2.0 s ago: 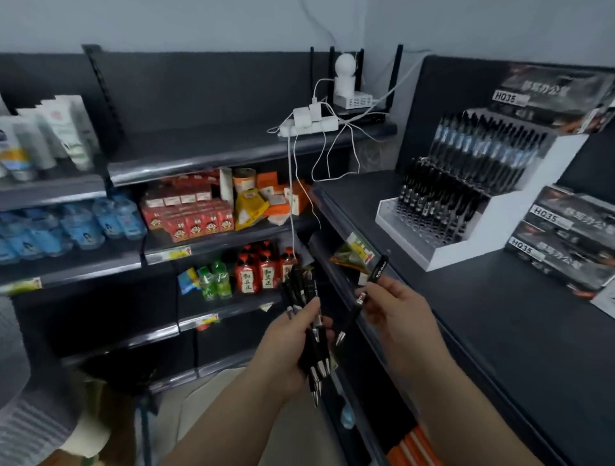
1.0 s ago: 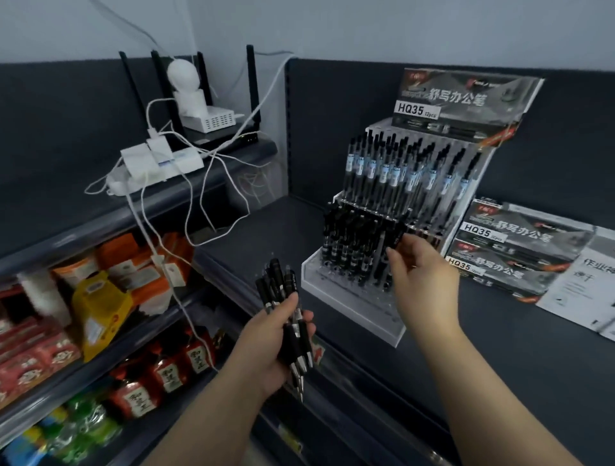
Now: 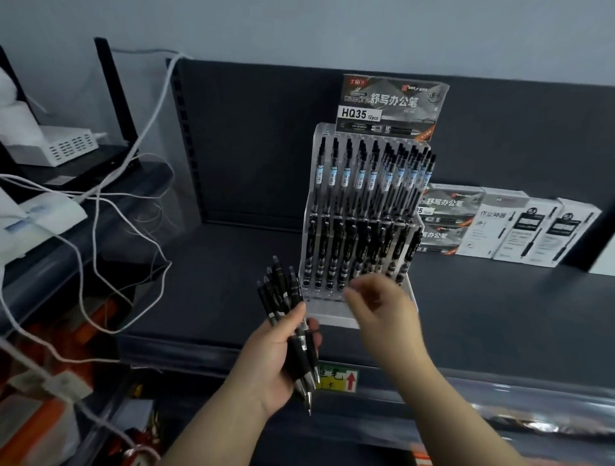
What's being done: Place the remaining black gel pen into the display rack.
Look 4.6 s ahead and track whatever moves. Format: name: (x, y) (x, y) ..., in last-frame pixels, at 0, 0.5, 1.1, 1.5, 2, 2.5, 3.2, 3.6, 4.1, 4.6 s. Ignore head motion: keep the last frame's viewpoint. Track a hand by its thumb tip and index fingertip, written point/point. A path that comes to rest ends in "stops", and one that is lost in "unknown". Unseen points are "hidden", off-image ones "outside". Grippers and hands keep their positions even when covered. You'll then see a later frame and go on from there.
bunch of black gel pens: (292, 329) (293, 338) (299, 340) (296, 326) (297, 317) (298, 320) (294, 326) (301, 326) (316, 325) (328, 331)
black gel pen: hidden hidden (318, 316) (403, 243) (395, 257) hidden hidden hidden hidden hidden
black gel pen: hidden hidden hidden hidden hidden hidden (417, 250) (406, 259) (404, 261) hidden
left hand: (310, 305)/(313, 308) (311, 316)/(329, 317) (315, 314)/(328, 311) (313, 305)/(313, 311) (313, 295)/(314, 299) (316, 299)/(320, 297) (319, 304)/(318, 307) (320, 299)/(322, 301) (338, 304)/(339, 306) (355, 314)/(361, 308)
right hand: (344, 289)/(348, 287) (303, 329)/(303, 318) (315, 317)/(317, 294) (400, 248)/(400, 235) (385, 267)/(388, 256) (361, 277)/(372, 274) (416, 241)/(420, 242) (397, 272)/(398, 263) (391, 272)/(399, 268) (354, 290)/(362, 301)

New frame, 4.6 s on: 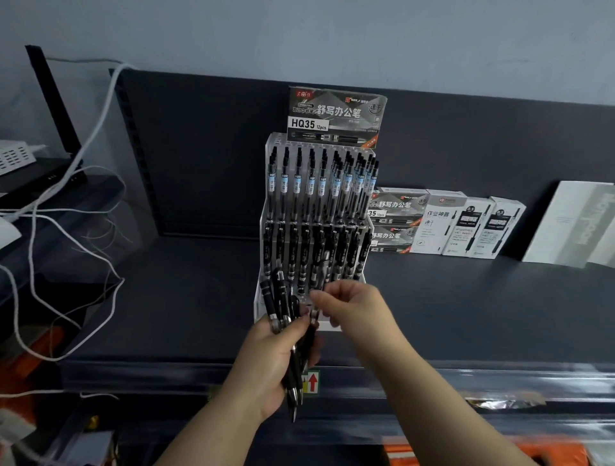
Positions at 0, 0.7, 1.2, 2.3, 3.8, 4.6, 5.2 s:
bunch of black gel pens: (284, 334) (290, 325) (304, 317) (299, 315) (207, 317) (221, 324) (211, 331)
black gel pen: (317, 298) (367, 259) (361, 262) hidden hidden hidden hidden
black gel pen: hidden hidden hidden hidden hidden (242, 304) (283, 267)
left hand: (310, 315)/(316, 309) (305, 303)/(309, 301) (317, 296)/(322, 294) (312, 290)/(317, 289) (217, 299)/(230, 294) (235, 301)/(249, 297) (218, 308)/(231, 315)
right hand: (309, 292)/(317, 302) (367, 261)/(366, 254) (359, 276)/(357, 270) (340, 291)/(343, 293) (261, 269)/(271, 280) (237, 313)/(235, 319) (280, 270)/(285, 265)

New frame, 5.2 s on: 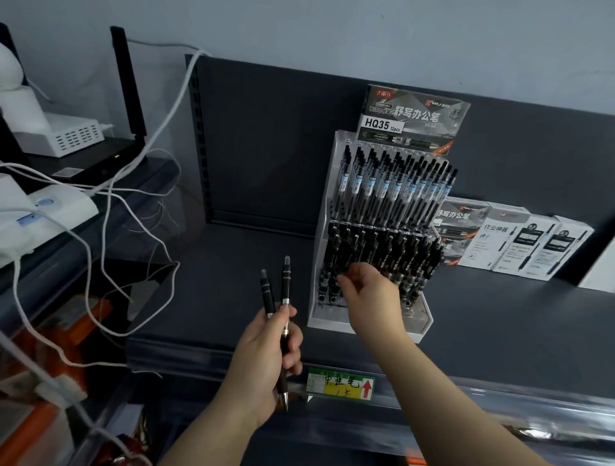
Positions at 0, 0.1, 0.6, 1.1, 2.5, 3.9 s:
black gel pen: hidden hidden (313, 309) (353, 290) (360, 270) hidden
black gel pen: hidden hidden (293, 332) (308, 327) (304, 308) (368, 274)
left hand: (287, 305)/(299, 313) (289, 307)/(299, 315) (316, 316)/(324, 316) (328, 307)/(340, 300) (306, 295)/(313, 287) (317, 291)/(316, 283)
right hand: (342, 271)/(344, 267) (340, 273)/(343, 269) (308, 310)/(309, 318) (346, 284)/(343, 285) (350, 281)/(361, 275) (366, 281)/(368, 288)

